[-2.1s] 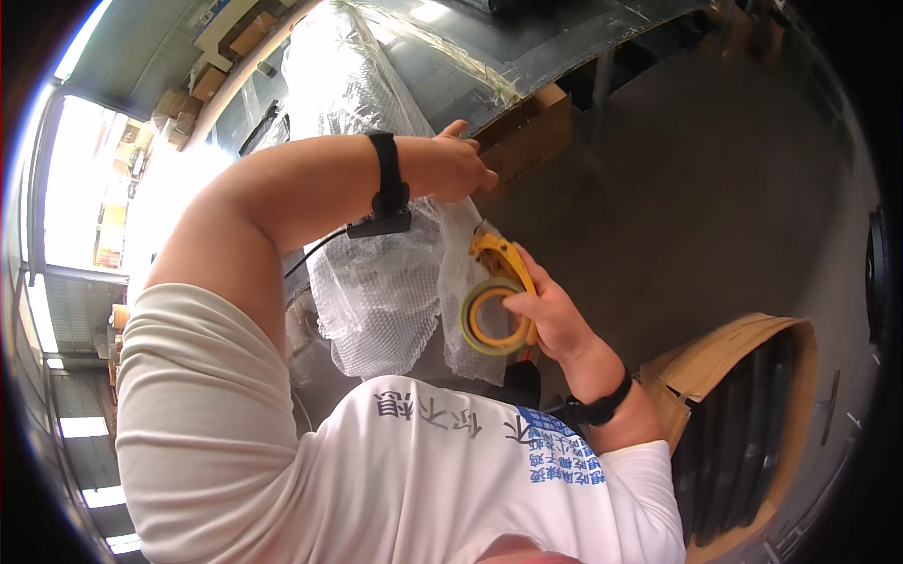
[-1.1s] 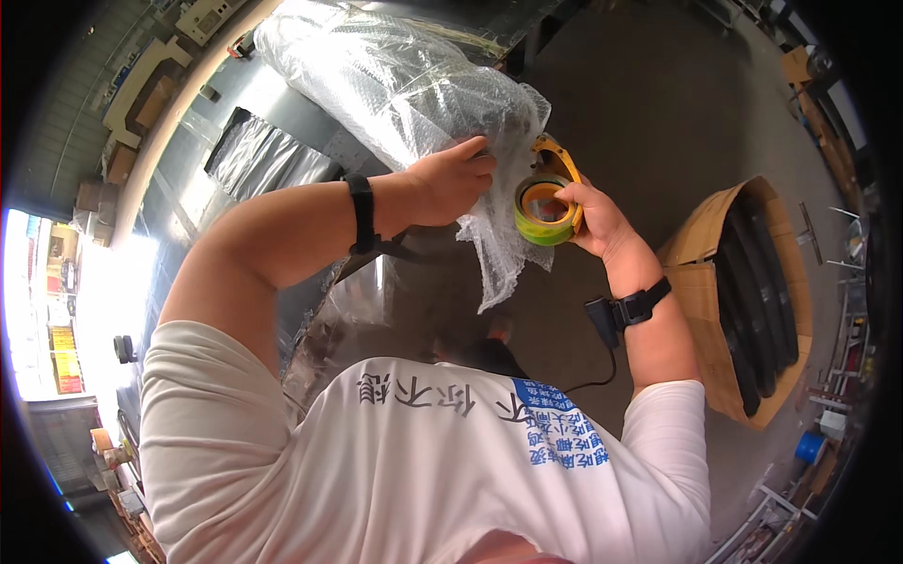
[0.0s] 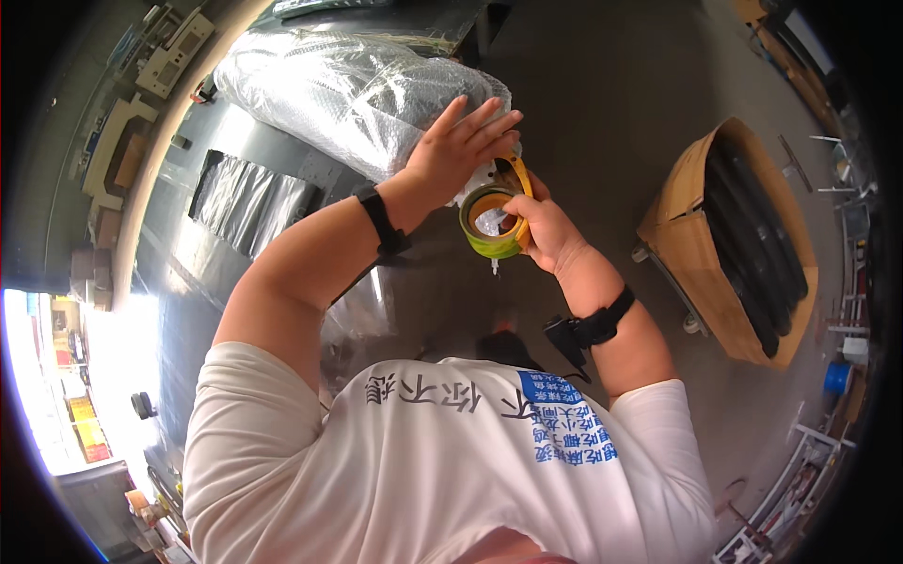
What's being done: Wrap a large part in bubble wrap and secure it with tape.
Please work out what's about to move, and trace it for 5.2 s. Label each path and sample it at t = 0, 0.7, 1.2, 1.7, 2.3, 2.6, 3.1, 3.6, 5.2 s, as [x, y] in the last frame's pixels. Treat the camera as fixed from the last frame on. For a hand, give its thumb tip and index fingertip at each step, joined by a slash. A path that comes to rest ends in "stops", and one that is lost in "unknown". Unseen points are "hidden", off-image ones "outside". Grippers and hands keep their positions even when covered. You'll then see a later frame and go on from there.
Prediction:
yellow tape dispenser with tape roll: [498, 211] [431, 265] [372, 253] [483, 321] [521, 209] [500, 197] [501, 205] [522, 192] [512, 155]
long part in bubble wrap: [370, 102] [358, 112] [355, 106] [383, 105] [366, 122] [384, 116] [377, 119] [384, 106] [382, 98]
left hand: [465, 175]/[509, 136] [410, 186]/[450, 168] [419, 178]/[463, 155] [430, 220]/[462, 177] [434, 229]/[443, 209] [450, 269]/[465, 258] [466, 256]/[447, 251] [446, 153]/[443, 152] [454, 153]/[453, 142]
right hand: [507, 208]/[507, 172] [434, 275]/[455, 232] [372, 248]/[371, 225] [496, 317]/[465, 293] [535, 223]/[520, 203] [509, 213]/[499, 185] [515, 218]/[499, 192] [532, 204]/[520, 181] [532, 164]/[499, 141]

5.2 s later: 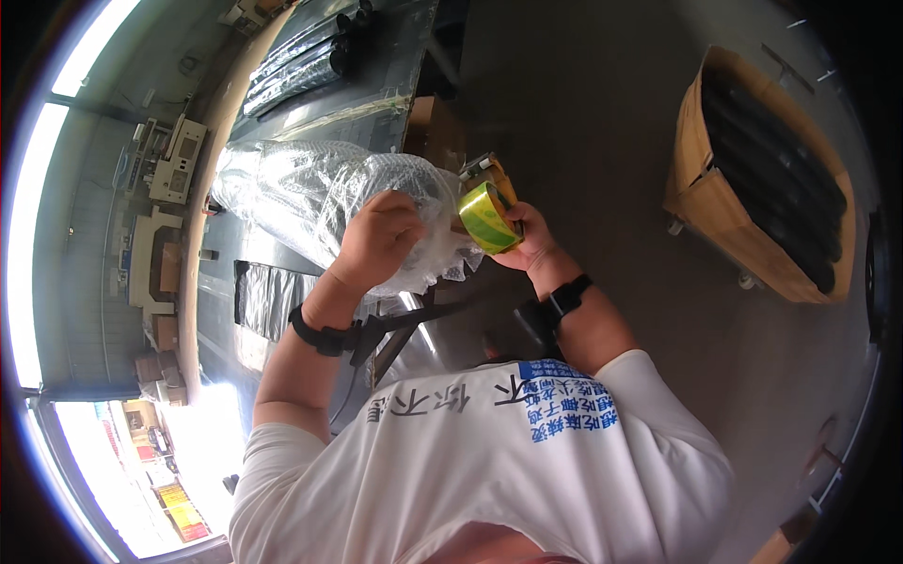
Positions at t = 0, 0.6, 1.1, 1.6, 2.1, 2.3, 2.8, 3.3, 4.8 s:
yellow tape dispenser with tape roll: [488, 207] [483, 193] [480, 194] [474, 191] [471, 180] [466, 188] [460, 183] [467, 183] [526, 224]
long part in bubble wrap: [346, 204] [353, 200] [354, 203] [350, 201] [359, 200] [354, 203] [355, 205] [356, 205] [379, 220]
left hand: [422, 238]/[418, 228] [399, 229]/[392, 221] [406, 243]/[402, 227] [418, 262]/[423, 236] [376, 272]/[374, 262] [406, 279]/[381, 261] [394, 275]/[378, 278] [370, 275]/[368, 247] [481, 174]/[473, 170]
right hand: [509, 211]/[473, 196] [499, 200]/[464, 188] [499, 199]/[464, 185] [488, 199]/[456, 192] [485, 188]/[454, 182] [482, 189]/[452, 183] [475, 186]/[443, 180] [488, 181]/[470, 180] [545, 227]/[499, 212]

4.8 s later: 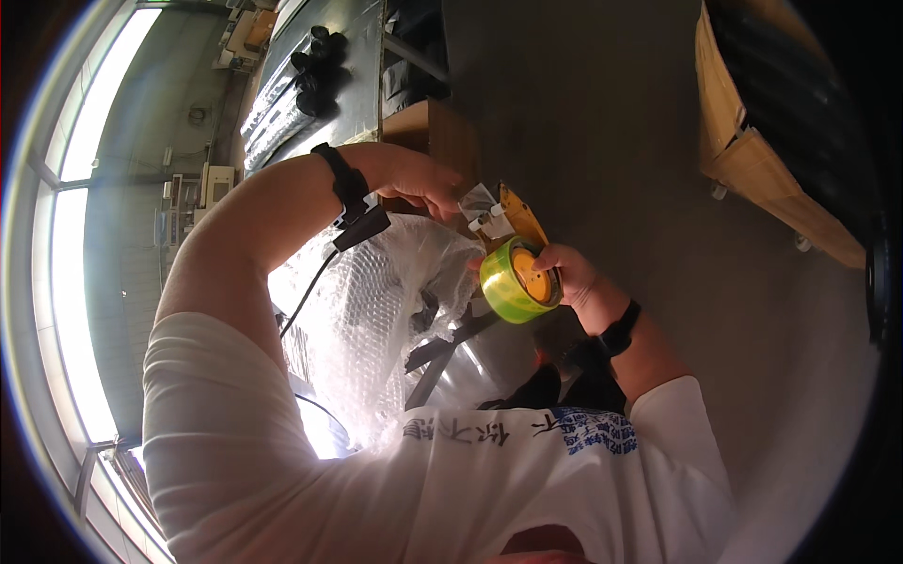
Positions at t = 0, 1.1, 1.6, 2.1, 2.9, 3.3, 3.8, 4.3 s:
yellow tape dispenser with tape roll: [518, 262] [492, 227] [463, 213] [456, 210] [509, 279] [369, 294] [403, 283] [413, 310]
long part in bubble wrap: [360, 289] [339, 278] [331, 282] [346, 291] [351, 255] [333, 255] [262, 335] [262, 335]
left hand: [458, 211]/[458, 199] [330, 376]/[294, 308] [452, 346]/[445, 302] [481, 385]/[484, 358] [472, 292]/[464, 266] [493, 288]/[477, 270] [317, 328]/[288, 303] [333, 308]/[365, 279]
right hand: [538, 264]/[488, 251] [513, 230]/[473, 226] [483, 208]/[446, 217] [476, 206]/[442, 215] [523, 282]/[497, 244] [408, 306]/[339, 256] [444, 288]/[370, 260] [447, 303]/[374, 308]

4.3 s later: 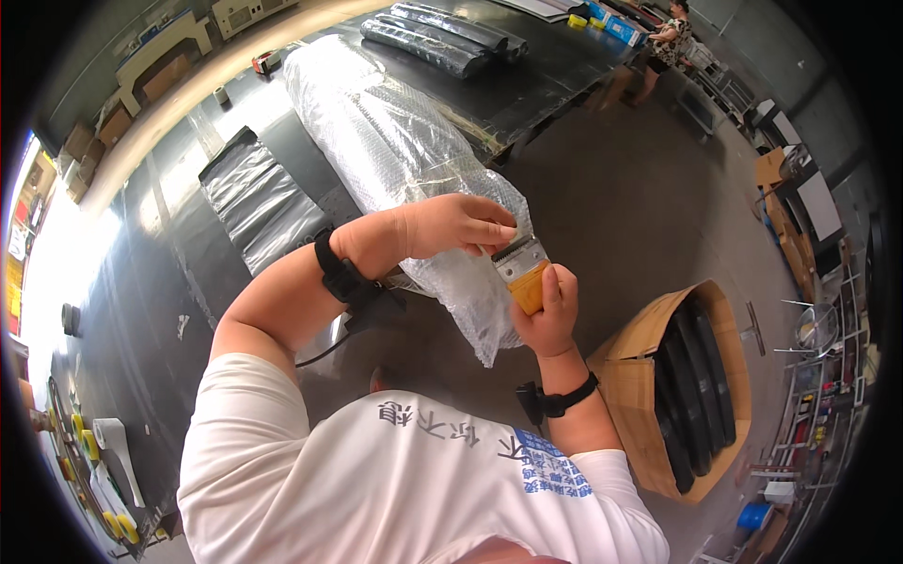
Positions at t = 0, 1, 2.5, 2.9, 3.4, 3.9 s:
yellow tape dispenser with tape roll: [526, 279] [504, 297] [439, 299] [445, 309] [460, 322] [475, 334]
long part in bubble wrap: [395, 155] [426, 183] [469, 212] [463, 204] [470, 195] [497, 210]
left hand: [512, 230]/[511, 232] [424, 171]/[428, 162] [452, 288]/[438, 280] [431, 290]/[420, 263] [403, 293]/[402, 272] [501, 343]/[485, 322]
right hand: [520, 292]/[551, 263] [506, 322]/[516, 276] [435, 318]/[443, 284] [442, 329]/[446, 299] [406, 281]/[401, 267] [479, 337]/[482, 316]

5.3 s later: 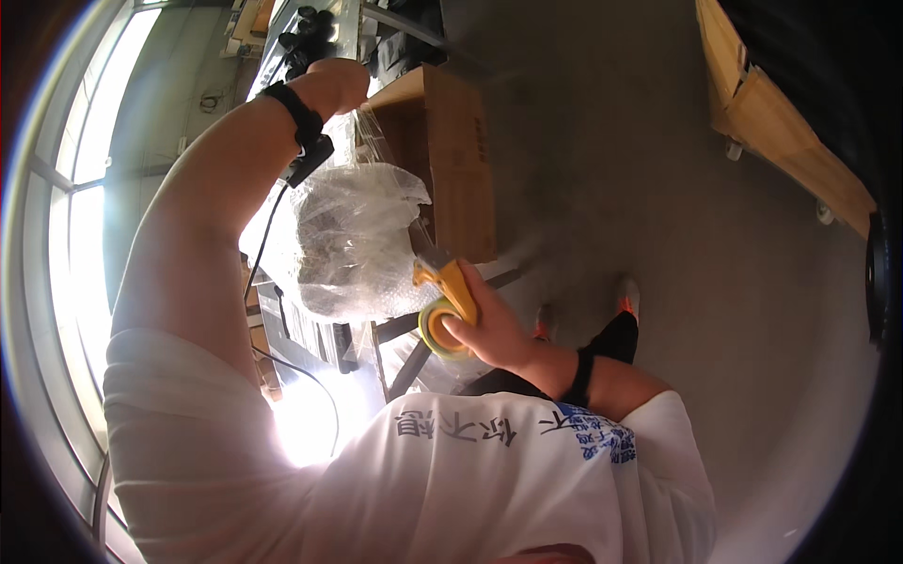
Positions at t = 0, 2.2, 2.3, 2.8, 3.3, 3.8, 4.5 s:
yellow tape dispenser with tape roll: [446, 303] [400, 338] [391, 392] [496, 366] [501, 186] [308, 266] [342, 355]
long part in bubble wrap: [346, 240] [333, 200] [331, 196] [332, 188] [317, 187] stops
left hand: [367, 106]/[348, 100] [401, 261]/[415, 233] [409, 266]/[423, 235] [427, 289]/[445, 267] [241, 540]/[241, 554] [258, 554]/[260, 561] outside
right hand: [449, 325]/[457, 265] [394, 328]/[390, 315] [391, 384]/[381, 378] [516, 364]/[502, 367] [512, 197]/[469, 166] [308, 295]/[295, 233] [338, 369]/[329, 329]

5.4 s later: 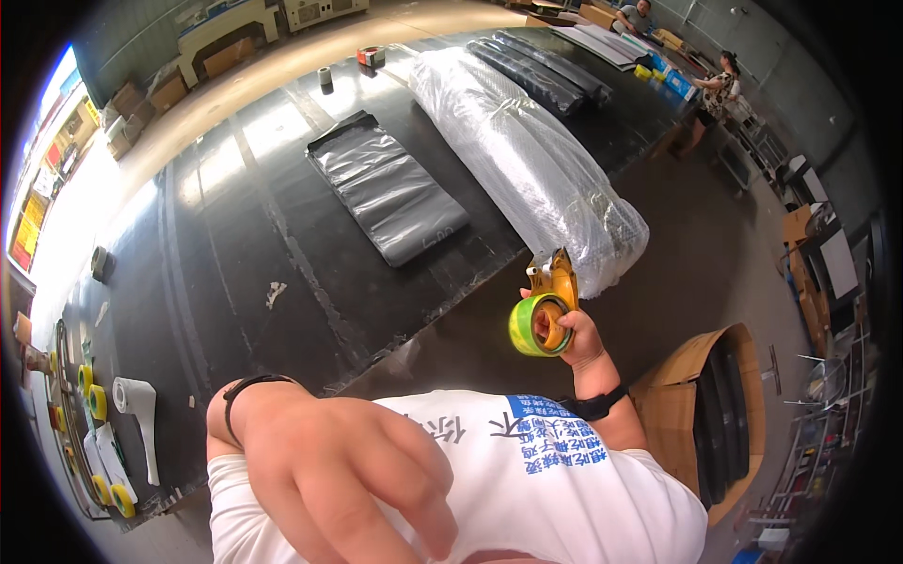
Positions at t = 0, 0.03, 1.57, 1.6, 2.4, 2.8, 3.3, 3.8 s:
yellow tape dispenser with tape roll: [546, 309] [547, 310] [469, 238] [466, 238] [464, 234] [427, 247] [238, 347] [186, 416]
flat stack of black plastic bags: [387, 189] [387, 189] [379, 183] [376, 184] [398, 150] stops
left hand: outside outside [392, 256]/[350, 219] [392, 247]/[357, 225] [410, 199]/[401, 186] [334, 287]/[329, 277] [242, 363]/[233, 357] [185, 395]/[189, 399]
right hand: [562, 319]/[536, 285] [563, 320]/[537, 286] [479, 242]/[471, 230] [478, 243]/[470, 231] [470, 236]/[465, 227] [432, 253]/[431, 238] [246, 350]/[244, 338] [301, 329]/[304, 311]

